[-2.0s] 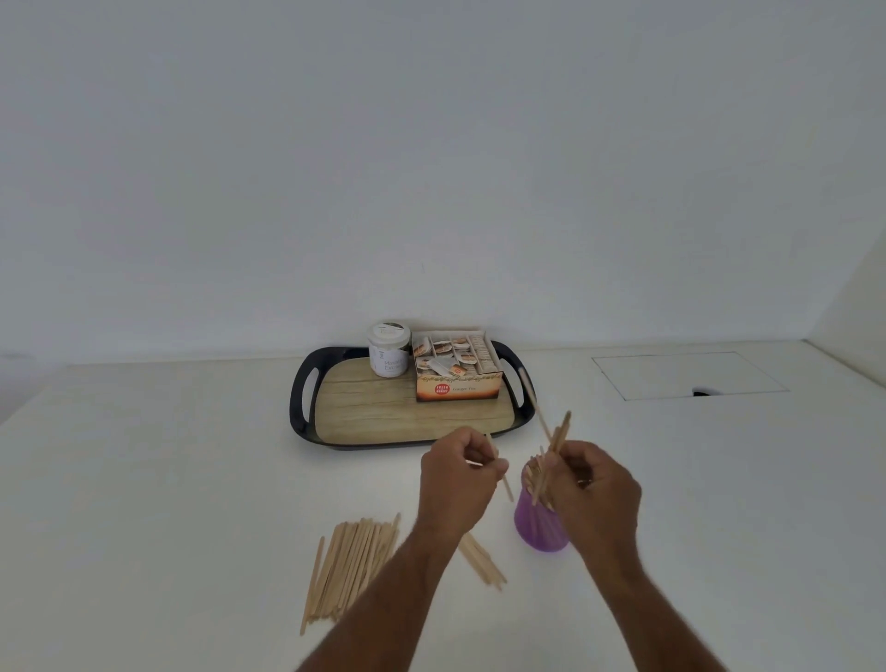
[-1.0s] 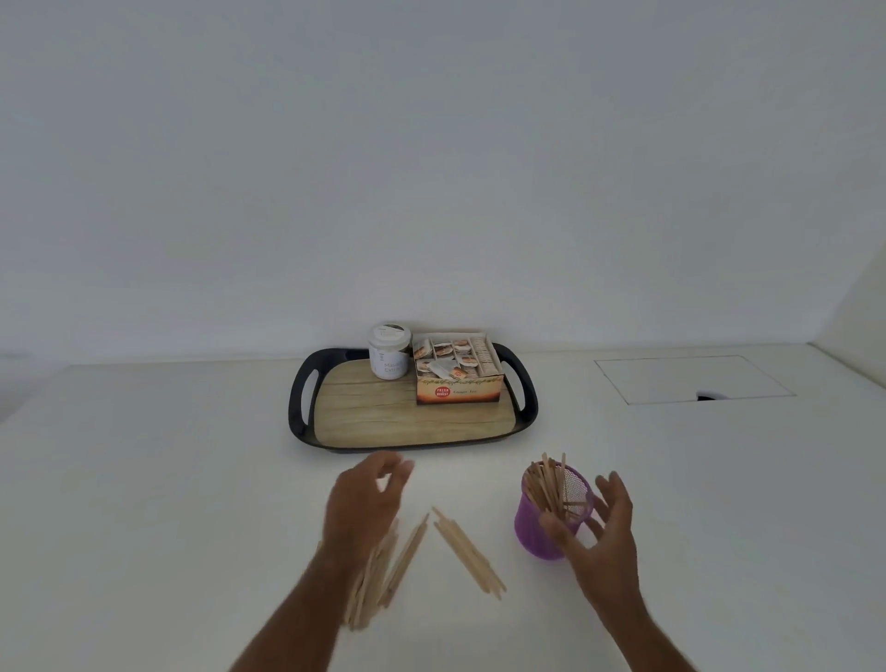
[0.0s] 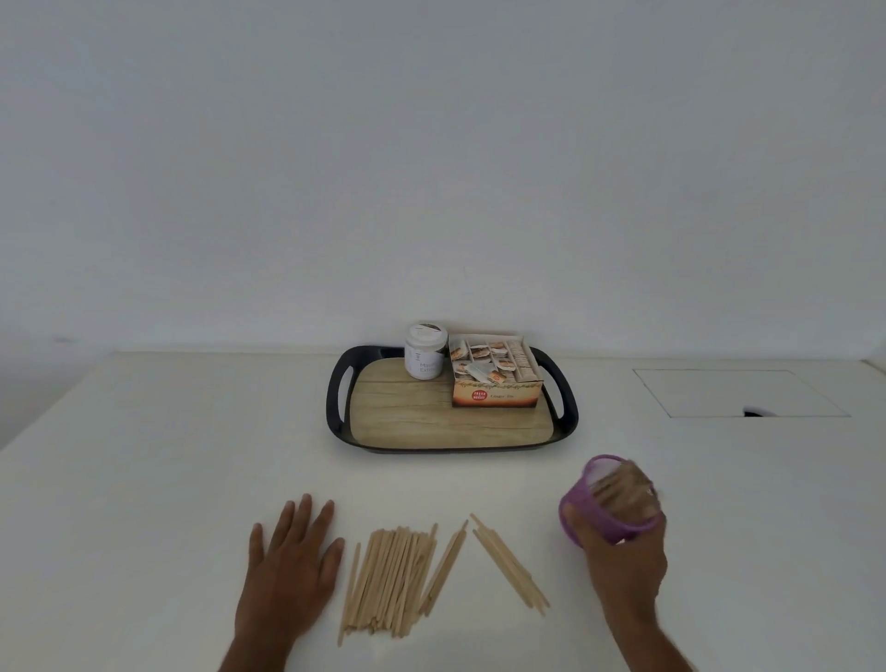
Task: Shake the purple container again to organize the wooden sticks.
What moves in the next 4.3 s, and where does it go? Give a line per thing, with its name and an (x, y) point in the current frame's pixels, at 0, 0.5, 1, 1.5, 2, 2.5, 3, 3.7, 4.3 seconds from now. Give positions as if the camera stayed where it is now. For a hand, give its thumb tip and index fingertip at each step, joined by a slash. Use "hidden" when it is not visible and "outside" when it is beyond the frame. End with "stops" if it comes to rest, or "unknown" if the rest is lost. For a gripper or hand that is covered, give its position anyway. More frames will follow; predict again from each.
purple mesh container: (609, 502) (590, 502) (578, 509) (600, 520) (590, 517) (600, 497) (592, 505) (604, 508) (609, 513)
right hand: (555, 521)/(616, 489) (552, 521)/(612, 489) (549, 532)/(608, 486) (553, 547)/(603, 497) (560, 564)/(602, 491) (563, 530)/(616, 486) (561, 529)/(617, 485) (564, 531)/(617, 494) (592, 558)/(631, 540)

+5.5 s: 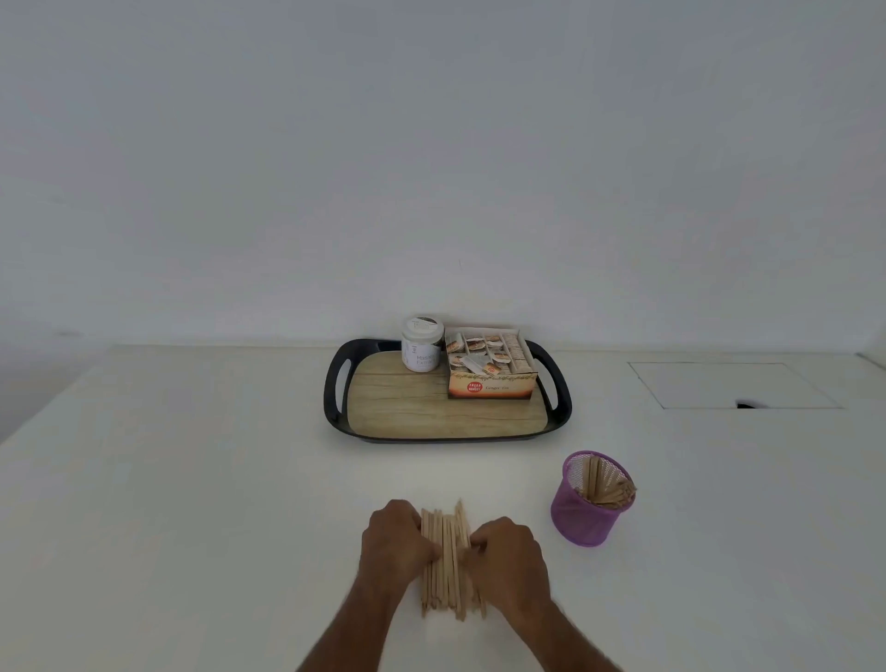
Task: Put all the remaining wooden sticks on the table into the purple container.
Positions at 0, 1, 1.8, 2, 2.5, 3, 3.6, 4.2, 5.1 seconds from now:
small bunch of wooden sticks: (426, 558) (463, 492) (588, 473) hidden hidden hidden hidden hidden hidden
small bunch of wooden sticks: (468, 557) (517, 498) (623, 478) hidden hidden hidden hidden hidden hidden
small bunch of wooden sticks: hidden hidden hidden hidden hidden (412, 561) (408, 559) (414, 521) (565, 450)
small bunch of wooden sticks: hidden hidden hidden hidden hidden (480, 557) (474, 550) (486, 545) (633, 437)
left hand: (441, 548)/(424, 534) (472, 494)/(461, 486) (601, 461)/(584, 449) (564, 423)/(558, 428) (449, 488)/(427, 496) (436, 556)/(405, 545) (417, 551)/(403, 547) (416, 525)/(410, 517) (567, 444)/(568, 431)
right hand: (469, 553)/(470, 561) (521, 505)/(519, 496) (631, 464)/(632, 455) (626, 457)/(640, 435) (516, 515)/(521, 511) (476, 548)/(490, 566) (462, 545)/(485, 551) (497, 543)/(501, 559) (630, 439)/(632, 435)

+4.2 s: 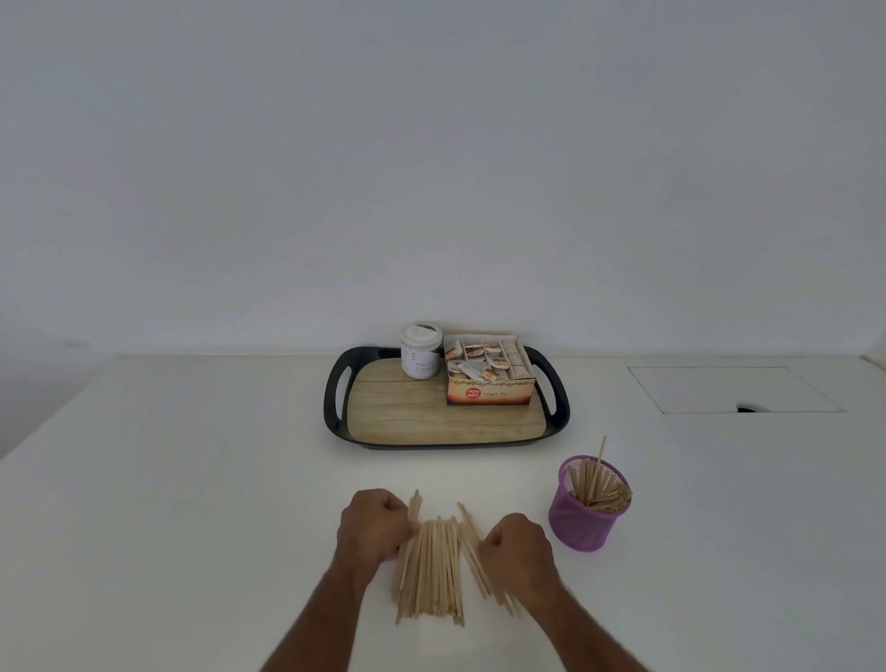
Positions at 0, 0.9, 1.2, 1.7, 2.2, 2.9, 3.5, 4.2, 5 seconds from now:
purple mesh container: (588, 504) (588, 504) (588, 504) (588, 504) (588, 503) (567, 480) (585, 471) (595, 471) (570, 486)
small bunch of wooden sticks: (411, 527) (558, 454) (591, 477) hidden hidden hidden hidden hidden hidden
small bunch of wooden sticks: (482, 550) (625, 440) (622, 474) hidden hidden hidden hidden hidden hidden
left hand: (413, 530)/(407, 523) (559, 448)/(560, 434) (592, 467)/(593, 453) (519, 415)/(523, 416) (376, 512)/(344, 485) (376, 535)/(353, 488) stops
right hand: (494, 548)/(496, 563) (622, 442)/(624, 438) (629, 466)/(631, 460) (638, 448)/(643, 448) (571, 525)/(608, 493) (539, 501)/(595, 466) (533, 496)/(595, 460) (541, 497)/(607, 460) (540, 507)/(600, 462)

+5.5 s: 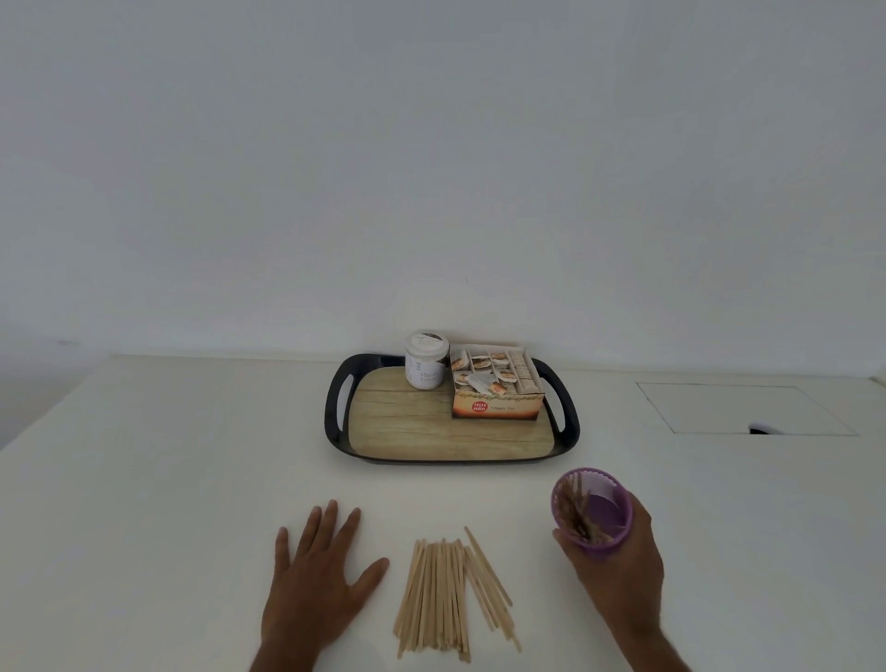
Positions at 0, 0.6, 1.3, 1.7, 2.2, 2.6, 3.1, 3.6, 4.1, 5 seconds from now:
purple mesh container: (591, 513) (586, 518) (597, 530) stops
small bunch of wooden sticks: hidden hidden hidden hidden (411, 593) (411, 591) (426, 547) (558, 471) hidden hidden
small bunch of wooden sticks: hidden hidden hidden (487, 572) (487, 592) (493, 578) (519, 520) (643, 457) hidden hidden
left hand: (379, 561)/(353, 503) (378, 561)/(353, 503) (378, 543)/(353, 512) (440, 564)/(403, 562) (423, 591)/(408, 579) (406, 587)/(408, 588) (419, 556)/(433, 540) (555, 473)/(561, 466) (557, 469)/(553, 459) (432, 584)/(404, 557)
right hand: (551, 542)/(608, 491) (545, 544)/(606, 497) (579, 585)/(611, 561) (462, 586)/(491, 561) (488, 583)/(483, 595) (502, 573)/(503, 593) (521, 526)/(511, 523) (635, 462)/(629, 462) (644, 483)/(638, 468) (483, 574)/(492, 579)

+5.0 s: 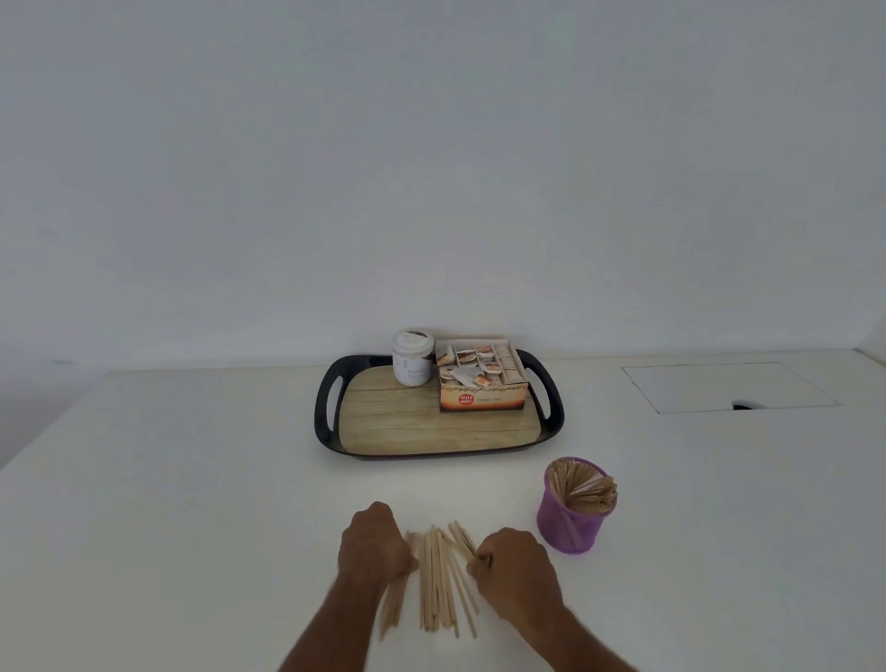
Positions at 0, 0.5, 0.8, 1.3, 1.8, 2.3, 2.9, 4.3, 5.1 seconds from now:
small bunch of wooden sticks: (397, 579) (394, 576) (394, 556) (488, 482) (558, 471) hidden hidden hidden hidden
small bunch of wooden sticks: (473, 557) (482, 555) (481, 527) (567, 445) (605, 449) hidden hidden hidden hidden
small bunch of wooden sticks: hidden hidden hidden hidden hidden hidden hidden (443, 479) (557, 465)
small bunch of wooden sticks: hidden hidden hidden (495, 572) (495, 572) (495, 572) (495, 572) (519, 464) (589, 469)
left hand: (422, 571)/(394, 547) (396, 556)/(397, 551) (397, 532)/(400, 535) (487, 464)/(475, 459) (560, 461)/(548, 451) (483, 430)/(483, 437) (437, 558)/(391, 539) (449, 476)/(447, 463) (555, 460)/(555, 448)
right hand: (470, 558)/(480, 563) (489, 551)/(483, 562) (489, 534)/(486, 541) (560, 450)/(559, 453) (601, 455)/(598, 447) (603, 447)/(606, 428) (461, 553)/(479, 535) (518, 473)/(516, 477) (602, 457)/(594, 448)

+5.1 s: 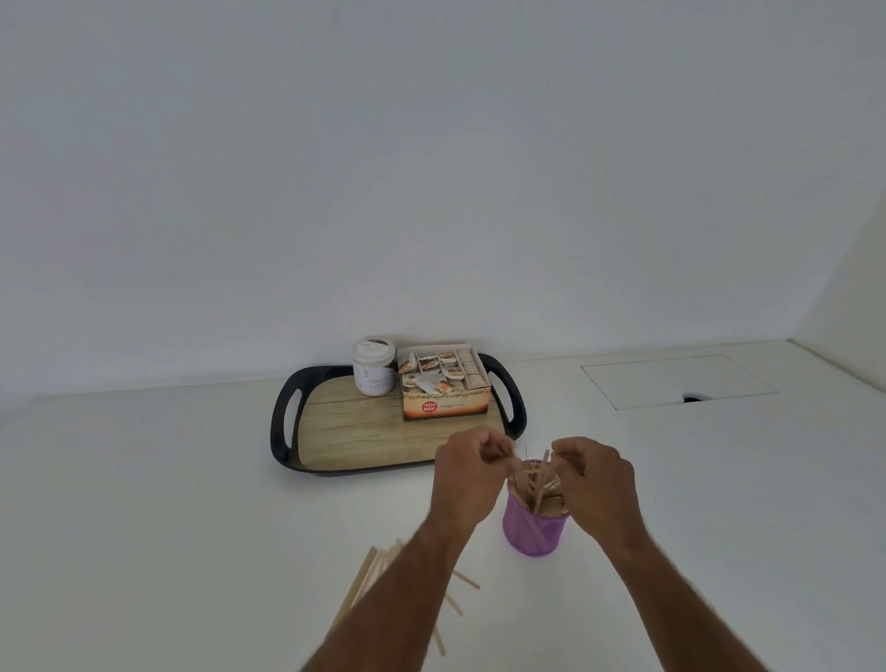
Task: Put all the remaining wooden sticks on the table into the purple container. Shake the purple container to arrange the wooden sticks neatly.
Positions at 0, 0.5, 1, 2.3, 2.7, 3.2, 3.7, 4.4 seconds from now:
purple mesh container: (534, 511) (534, 511) (534, 511) (534, 511) (534, 511) (532, 505) (545, 483) (539, 488)
single wooden stick: (516, 472) (516, 472) hidden (534, 460) hidden hidden hidden hidden
left hand: (516, 464)/(516, 452) (453, 425)/(455, 435) (339, 537)/(301, 506) (329, 559)/(294, 511) stops
right hand: (561, 458)/(554, 449) (540, 454)/(551, 432) (491, 520)/(497, 498) (536, 446)/(536, 443) (573, 445)/(574, 425) (504, 544)/(546, 491) (510, 515)/(562, 468) (508, 523)/(562, 478)

